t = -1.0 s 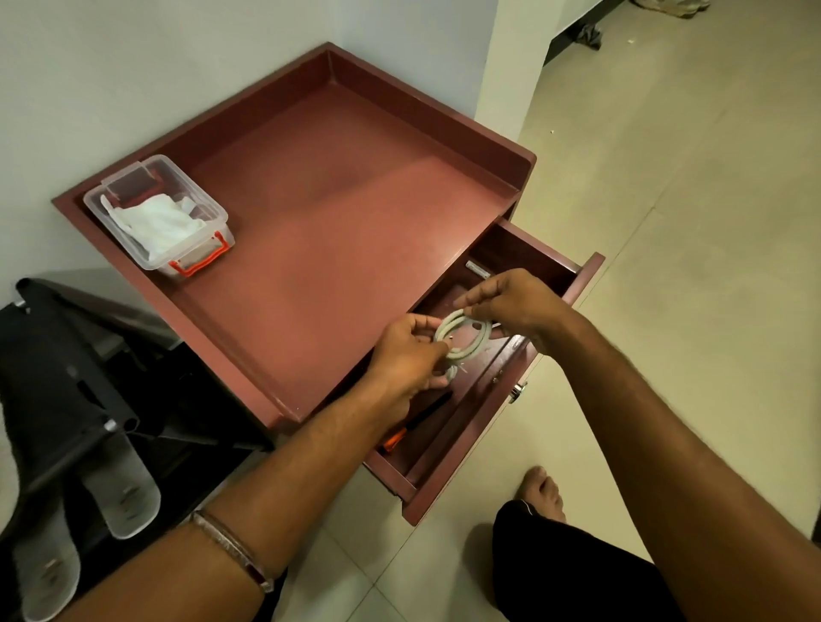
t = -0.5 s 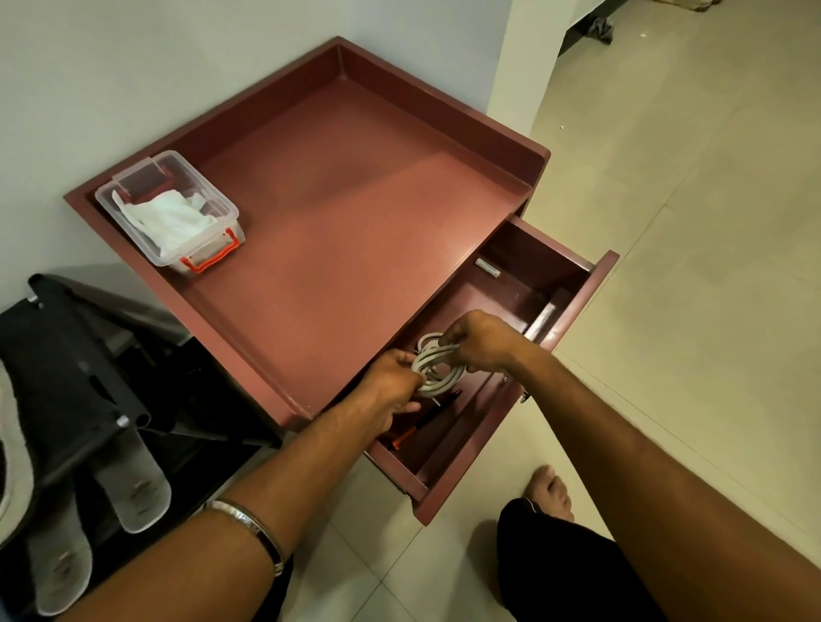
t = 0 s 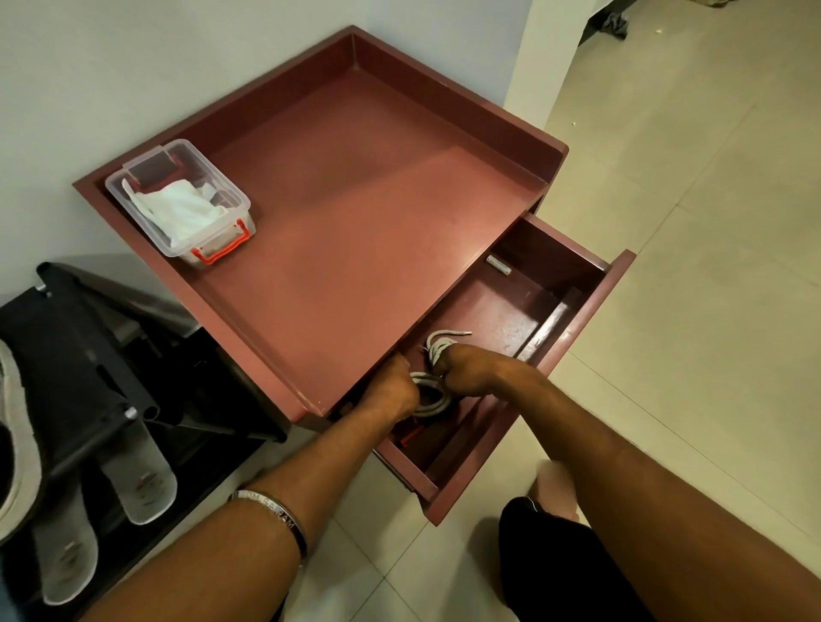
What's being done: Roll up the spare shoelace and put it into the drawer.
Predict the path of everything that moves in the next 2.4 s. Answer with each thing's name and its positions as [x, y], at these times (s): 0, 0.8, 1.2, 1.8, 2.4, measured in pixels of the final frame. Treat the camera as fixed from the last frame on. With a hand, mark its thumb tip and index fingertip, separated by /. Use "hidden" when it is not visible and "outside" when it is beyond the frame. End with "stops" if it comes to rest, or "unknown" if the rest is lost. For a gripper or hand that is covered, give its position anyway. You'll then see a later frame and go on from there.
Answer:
coiled off-white shoelace: [428, 394] [432, 402] [416, 414] stops
reddish-brown drawer: [494, 357] [494, 357] [494, 357] [493, 357] [448, 333]
left hand: [399, 386]/[405, 365] [416, 386]/[413, 368] [487, 364]/[499, 367] [599, 439]/[584, 403] [507, 401]/[474, 343]
right hand: [448, 381]/[442, 383] [450, 369]/[444, 371] [499, 339]/[487, 332] [560, 392]/[548, 396] [494, 355]/[480, 344]

